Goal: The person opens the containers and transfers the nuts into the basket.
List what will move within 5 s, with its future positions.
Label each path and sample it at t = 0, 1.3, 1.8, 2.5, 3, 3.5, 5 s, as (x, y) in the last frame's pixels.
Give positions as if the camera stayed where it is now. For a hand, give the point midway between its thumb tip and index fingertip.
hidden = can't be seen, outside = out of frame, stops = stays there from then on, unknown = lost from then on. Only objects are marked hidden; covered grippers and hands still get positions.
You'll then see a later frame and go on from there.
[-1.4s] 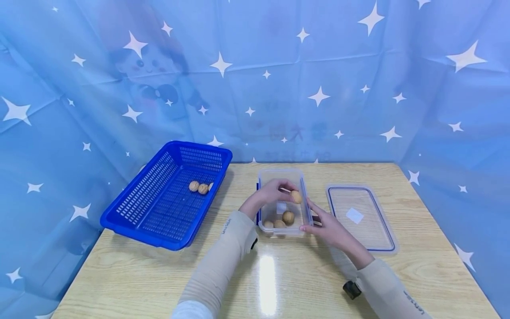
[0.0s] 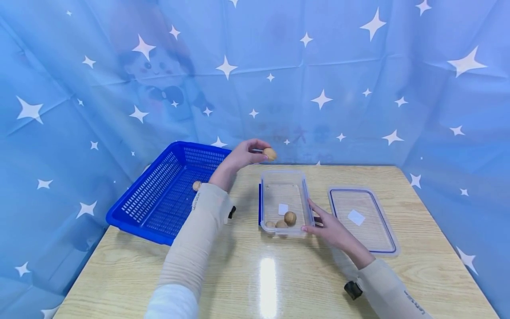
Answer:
light brown walnut: (270, 154) (212, 154) (198, 164) (195, 181) (194, 189) stops
left hand: (275, 153) (216, 151) (203, 161) (199, 180) (199, 188) (196, 182) (212, 150)

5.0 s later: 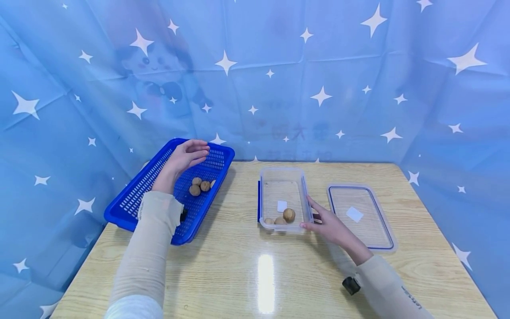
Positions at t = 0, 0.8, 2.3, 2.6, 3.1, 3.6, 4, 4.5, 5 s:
light brown walnut: (289, 214) (289, 214) (289, 214) (289, 214) (299, 218) (299, 220) (301, 218) (299, 211) (290, 193)
left hand: (211, 147) (250, 146) (302, 199) (304, 208) (307, 219) (308, 222) (309, 220) (306, 210) (298, 191)

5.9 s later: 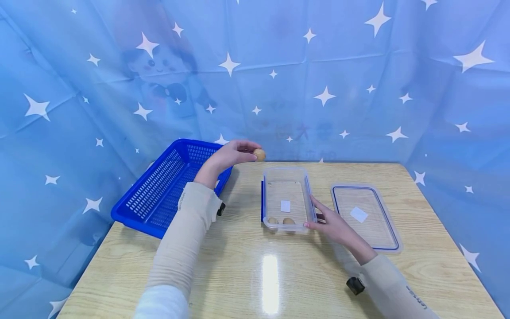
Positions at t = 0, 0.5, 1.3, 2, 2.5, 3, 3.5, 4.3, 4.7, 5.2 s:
light brown walnut: (259, 155) (225, 150) (195, 169) (193, 181) (194, 188) stops
light brown walnut: (288, 222) (288, 222) (288, 222) (288, 222) (288, 222) (288, 222) (288, 222) (298, 222) (302, 221) (302, 203)
left hand: (266, 153) (229, 147) (200, 167) (198, 180) (198, 181) (206, 151) (261, 155) (305, 218) (309, 223) (310, 202)

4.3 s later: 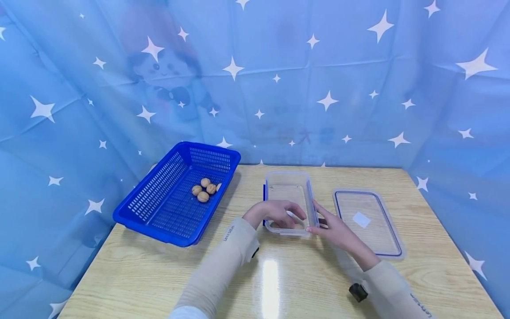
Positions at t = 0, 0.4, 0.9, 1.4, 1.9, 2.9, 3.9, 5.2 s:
light brown walnut: (300, 226) (305, 226) (305, 207) (270, 153) (210, 152) (197, 182) stops
light brown walnut: (277, 227) (277, 227) (277, 227) (277, 227) (277, 227) (277, 227) (277, 227) (301, 222)
left hand: (307, 223) (312, 227) (312, 206) (276, 153) (216, 150) (201, 183) (229, 153) (311, 225)

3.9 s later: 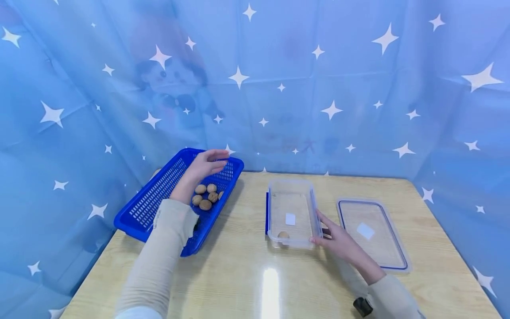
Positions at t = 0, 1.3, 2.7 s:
light brown walnut: (283, 237) (305, 232) hidden
left hand: (232, 159) (314, 234) unknown

